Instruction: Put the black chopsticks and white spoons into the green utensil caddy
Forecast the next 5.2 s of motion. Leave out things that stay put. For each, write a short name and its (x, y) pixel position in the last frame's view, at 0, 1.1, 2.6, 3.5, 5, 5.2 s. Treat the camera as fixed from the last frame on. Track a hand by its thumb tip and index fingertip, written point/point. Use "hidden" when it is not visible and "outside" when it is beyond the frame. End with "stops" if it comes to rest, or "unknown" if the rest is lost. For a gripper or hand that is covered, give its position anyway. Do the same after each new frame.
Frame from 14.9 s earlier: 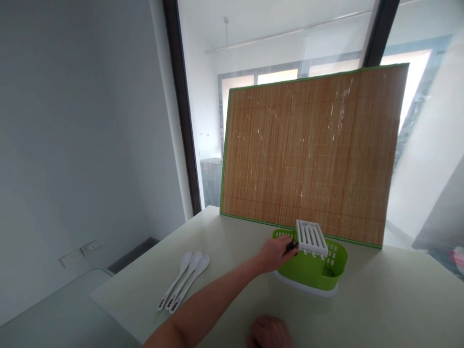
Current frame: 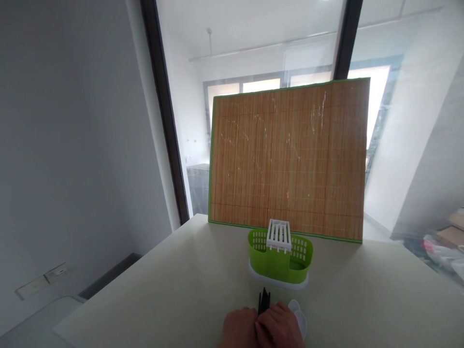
pair of black chopsticks: (262, 309) (248, 297) (252, 288) (251, 285) (267, 229) (268, 229)
left hand: (257, 328)/(256, 328) (250, 285)/(249, 292) (254, 288)/(254, 288) (254, 284)/(254, 284) (271, 224)/(270, 225) (269, 229)/(270, 226)
right hand: (261, 319)/(260, 328) (259, 318)/(258, 308) (249, 303)/(247, 302) (255, 314)/(252, 314) (248, 310)/(249, 318) (248, 311)/(250, 319)

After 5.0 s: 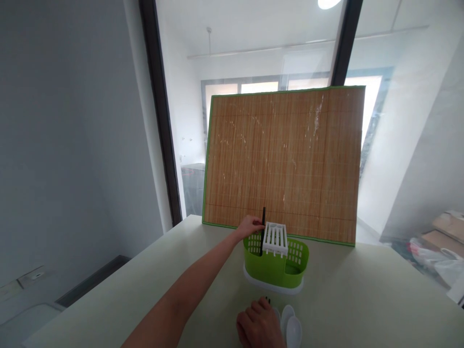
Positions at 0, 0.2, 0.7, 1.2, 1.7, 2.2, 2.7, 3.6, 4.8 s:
pair of black chopsticks: hidden hidden hidden hidden (243, 316) (246, 313) (236, 313) (206, 334) (246, 298)
left hand: (267, 228)/(265, 228) (265, 232)/(266, 229) (253, 236)/(255, 227) (245, 325)/(249, 325) (240, 328)/(236, 326) (234, 327)/(235, 328) (224, 321)/(230, 319) (214, 326)/(220, 328) (252, 291)/(250, 289)
right hand: (241, 318)/(242, 326) (241, 318)/(243, 328) (243, 316)/(241, 328) (244, 318)/(240, 324) (243, 319)/(239, 326) (242, 320)/(239, 327) (242, 320)/(239, 329) (243, 318)/(240, 328) (242, 327)/(236, 324)

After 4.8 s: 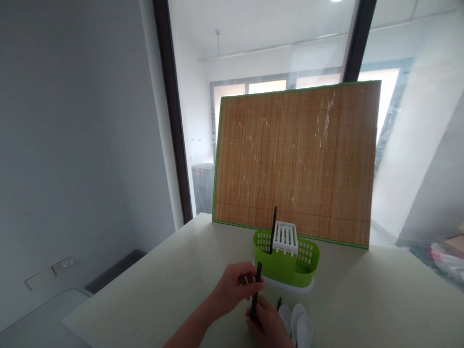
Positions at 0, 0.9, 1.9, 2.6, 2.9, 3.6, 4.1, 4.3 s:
pair of black chopsticks: (256, 293) (253, 288) (265, 229) (270, 230) stops
left hand: (263, 286)/(261, 285) (255, 281)/(258, 278) (269, 219)/(266, 222) (274, 222)/(273, 223) (274, 226)/(275, 225) (273, 296)/(275, 282) (274, 313)/(281, 312) (262, 312)/(271, 308)

